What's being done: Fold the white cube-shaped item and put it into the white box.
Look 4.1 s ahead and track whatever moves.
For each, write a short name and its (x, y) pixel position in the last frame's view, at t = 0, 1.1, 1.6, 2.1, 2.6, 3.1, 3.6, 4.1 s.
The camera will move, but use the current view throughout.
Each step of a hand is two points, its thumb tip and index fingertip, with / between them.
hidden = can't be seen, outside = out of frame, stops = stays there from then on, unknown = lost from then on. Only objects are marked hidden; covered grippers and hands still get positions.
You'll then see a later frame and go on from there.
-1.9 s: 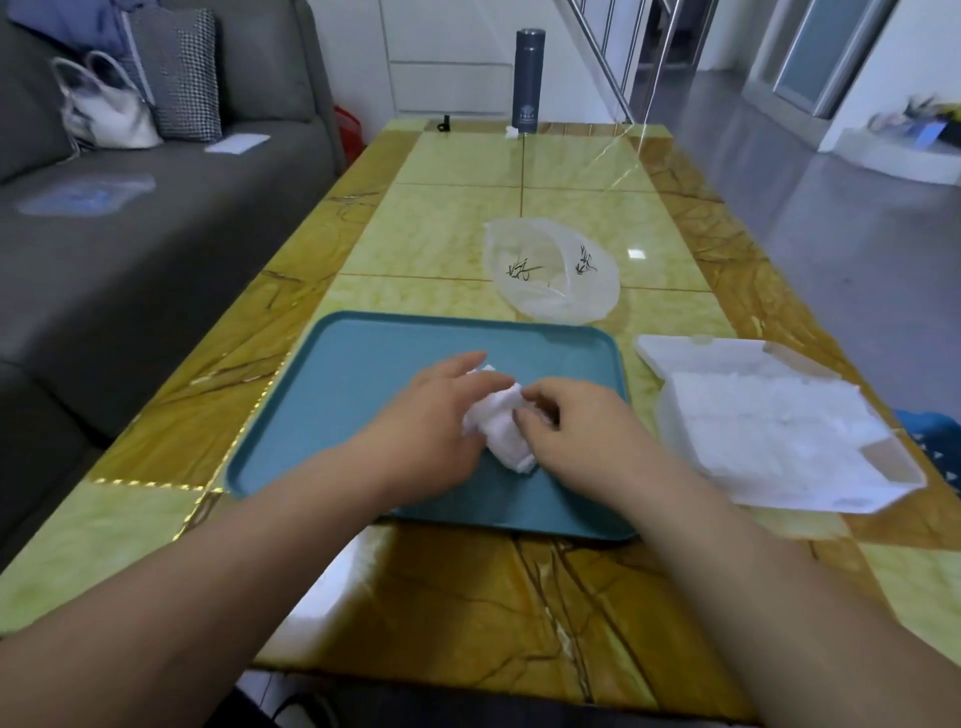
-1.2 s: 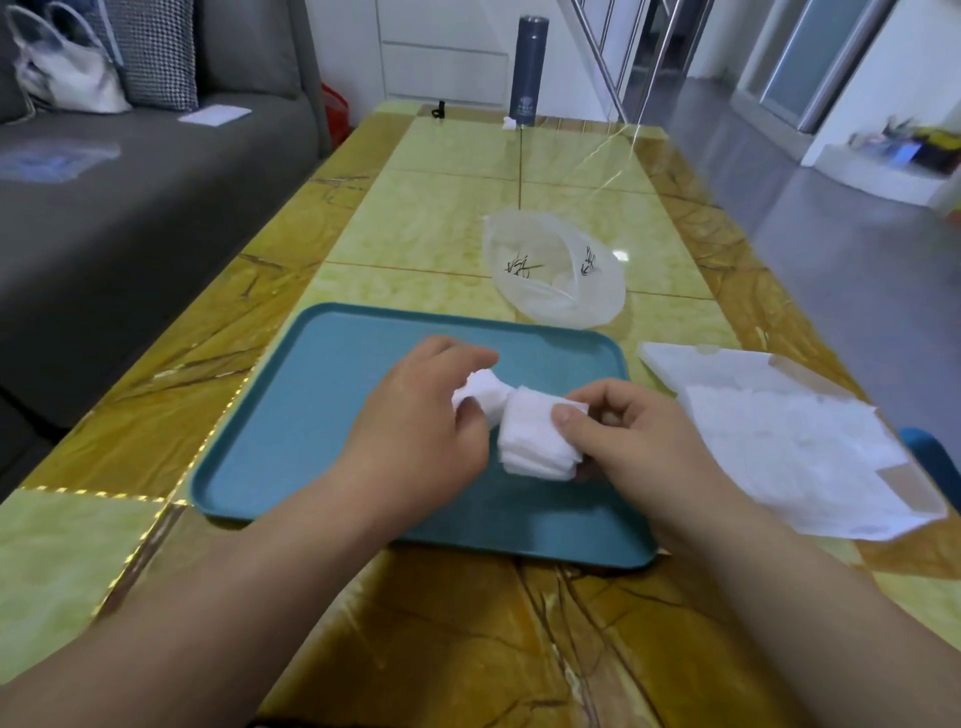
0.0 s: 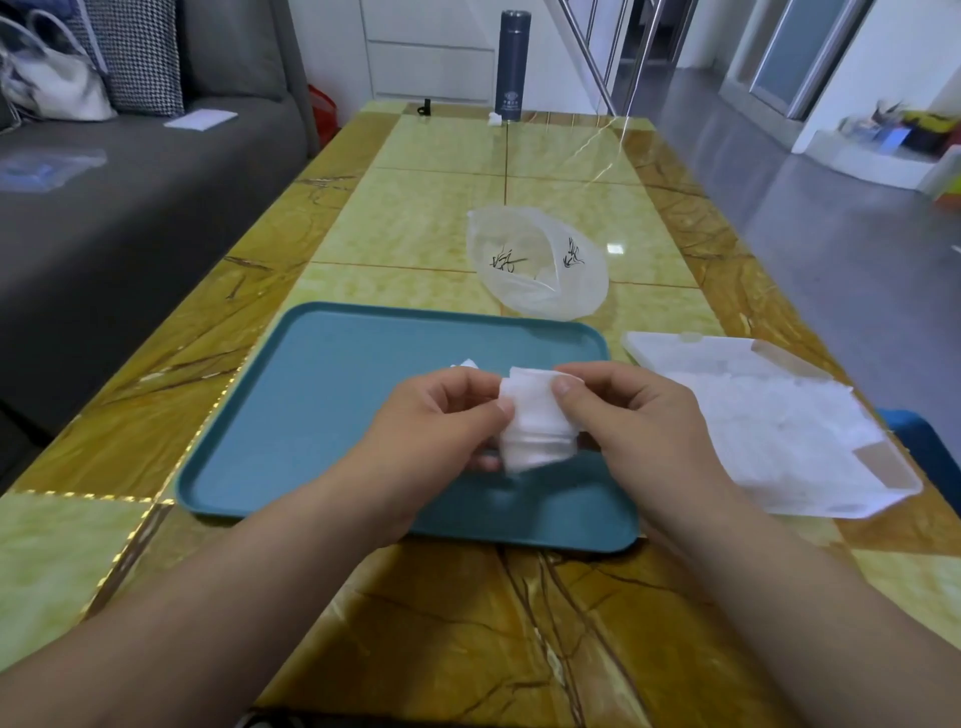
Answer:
stack of white cotton pads: (538, 416) (545, 408) (530, 404) (540, 409) (543, 403) (543, 405) (546, 414) (570, 399)
left hand: (507, 404)/(521, 405) (506, 405)/(516, 389) (501, 393)/(504, 386) (515, 408)/(512, 417) (504, 397)/(506, 426) (500, 396)/(516, 414) (505, 398)/(516, 426) (510, 422)/(509, 393)
right hand: (560, 383)/(553, 374) (567, 375)/(553, 367) (563, 380)/(538, 377) (565, 397)/(556, 363) (574, 381)/(569, 374) (571, 387)/(572, 385) (568, 396)/(572, 387) (581, 388)/(584, 387)

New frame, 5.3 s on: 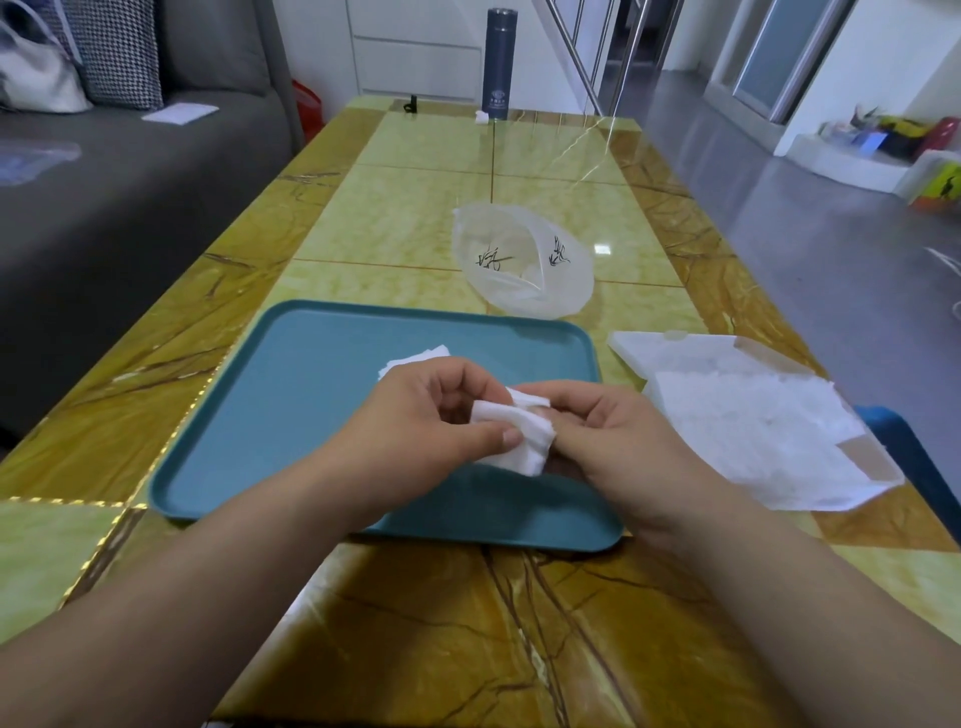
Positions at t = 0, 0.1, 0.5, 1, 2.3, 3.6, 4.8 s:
stack of white cotton pads: (514, 432) (512, 428) (507, 415) (502, 430) (523, 393) (509, 429) (497, 417)
left hand: (511, 437)/(505, 413) (509, 431)/(498, 413) (508, 427)/(485, 385) (493, 439)/(483, 434) (443, 413)/(453, 401) (505, 453)/(480, 448) (486, 428)/(486, 427)
right hand: (531, 414)/(505, 397) (532, 413)/(504, 396) (515, 452)/(507, 408) (534, 424)/(524, 399) (533, 392)/(541, 382) (538, 446)/(506, 404) (507, 448)/(510, 365)

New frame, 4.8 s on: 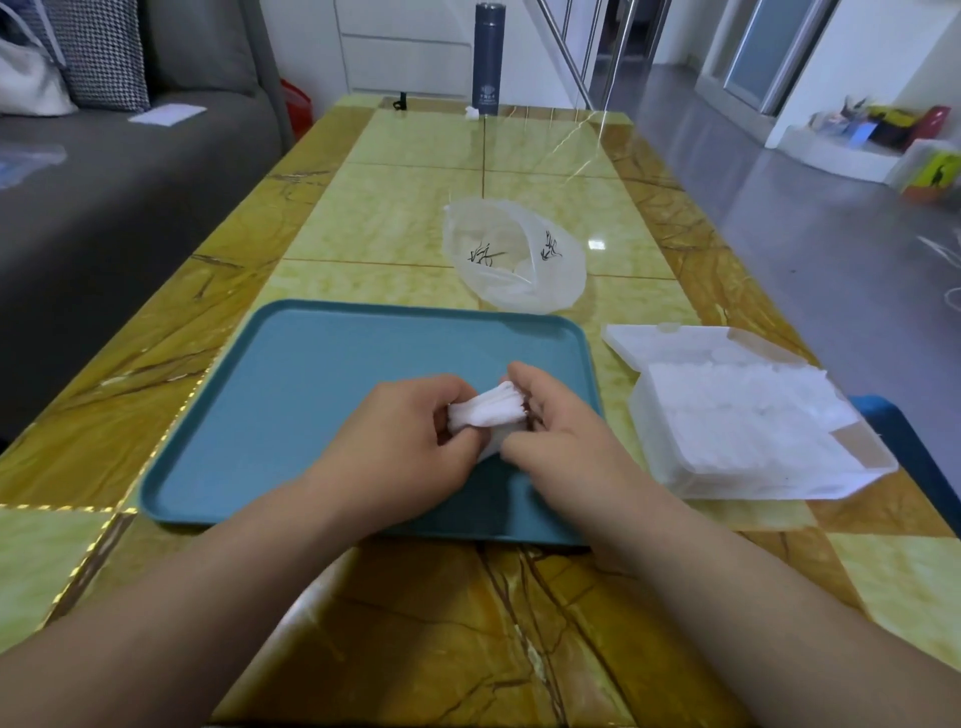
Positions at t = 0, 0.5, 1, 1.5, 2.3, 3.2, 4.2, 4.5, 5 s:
stack of white cotton pads: (490, 413) (513, 394) (513, 392) (503, 383) (489, 395) (492, 407) (507, 425) (504, 424) (521, 405)
left hand: (479, 424)/(479, 423) (440, 397)/(424, 393) (444, 419)/(446, 373) (458, 408)/(459, 378) (466, 417)/(485, 349) (470, 409)/(487, 350) (502, 441)/(491, 440) (467, 434)/(486, 411) (448, 424)/(428, 408)
right hand: (500, 444)/(502, 361) (525, 401)/(529, 386) (522, 398)/(526, 383) (533, 384)/(536, 365) (513, 400)/(515, 374) (507, 423)/(505, 389) (541, 435)/(521, 394) (521, 440)/(510, 399) (526, 417)/(536, 394)

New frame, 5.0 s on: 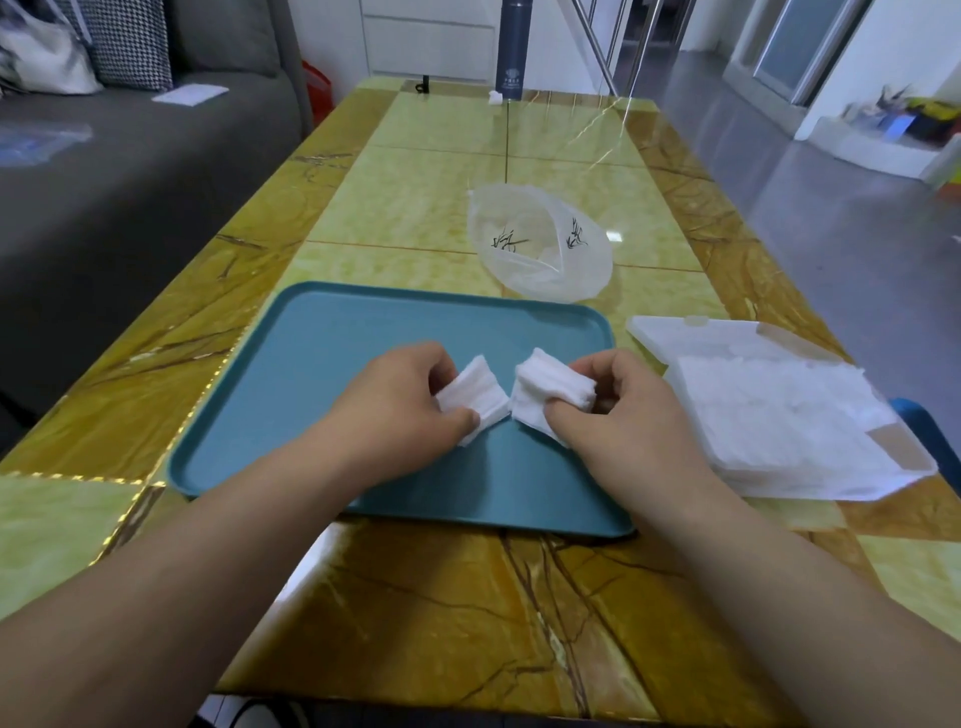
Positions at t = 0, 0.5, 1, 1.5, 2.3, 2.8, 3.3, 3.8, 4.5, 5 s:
stack of white cotton pads: (547, 393) (525, 395) (512, 395) (546, 392) (522, 419) (517, 422) (524, 411) (570, 392) outside (945, 409)
left hand: (471, 410)/(452, 394) (488, 408)/(494, 398) (498, 402)/(479, 394) (467, 407)/(447, 390) (512, 437)/(519, 422) (519, 449)/(494, 372) (527, 437)/(506, 423) (563, 417)/(547, 378) (933, 460)/(946, 423) (869, 466)/(865, 437)
right hand: (552, 406)/(563, 383) (545, 405)/(553, 372) (525, 426)/(519, 373) (552, 409)/(560, 382) (530, 437)/(529, 388) (538, 452)/(521, 401) (550, 440)/(538, 350) (592, 418)/(603, 340) outside (899, 411)/(935, 430)

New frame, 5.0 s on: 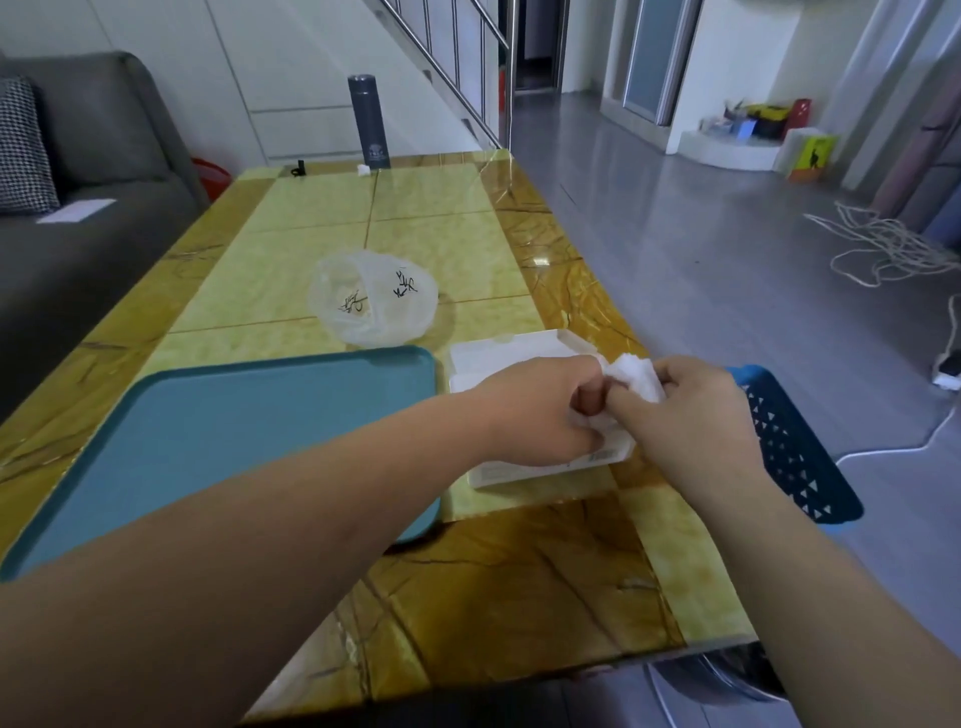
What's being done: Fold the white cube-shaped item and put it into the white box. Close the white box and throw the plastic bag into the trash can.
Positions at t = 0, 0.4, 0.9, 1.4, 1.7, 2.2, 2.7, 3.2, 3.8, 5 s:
stack of white cotton pads: (634, 380) (601, 385) (606, 379) (596, 383) (591, 388) (586, 398) hidden hidden hidden hidden
white plastic box with hinged lid: (538, 411) (538, 411) (538, 411) (538, 411) (538, 411) (538, 411) (538, 411) (510, 413) (516, 395) (511, 377)
left hand: (597, 436)/(588, 414) (567, 439)/(582, 428) (586, 449)/(580, 433) (585, 458)/(575, 445) (583, 459)/(562, 456) (580, 456)/(563, 446) (562, 447)/(572, 421) (446, 356)/(447, 342) (456, 365)/(452, 352) (473, 410)/(458, 347)
right hand: (606, 388)/(632, 397) (594, 401)/(595, 382) (595, 393)/(620, 410) (589, 401)/(617, 413) (586, 412)/(618, 411) (579, 433)/(612, 415) (591, 404)/(615, 417) (544, 367)/(553, 340) (511, 380)/(539, 349) (532, 401)/(499, 352)

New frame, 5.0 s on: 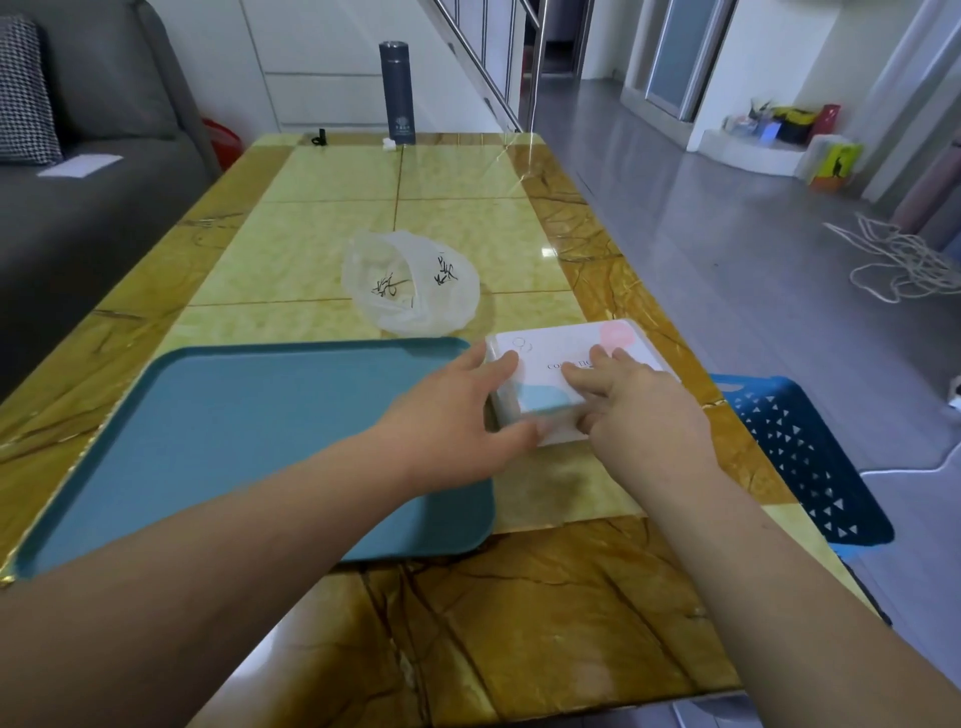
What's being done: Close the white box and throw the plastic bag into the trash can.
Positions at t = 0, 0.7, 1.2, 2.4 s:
translucent plastic bag with black writing: (411, 282) (411, 282) (443, 264) (942, 626)
left hand: (534, 415)/(514, 345) (449, 343)/(439, 307) (382, 272)/(391, 251) (886, 526)/(859, 470)
right hand: (593, 409)/(557, 353) (480, 393)/(476, 343) (419, 383)/(486, 230) (904, 519)/(888, 468)

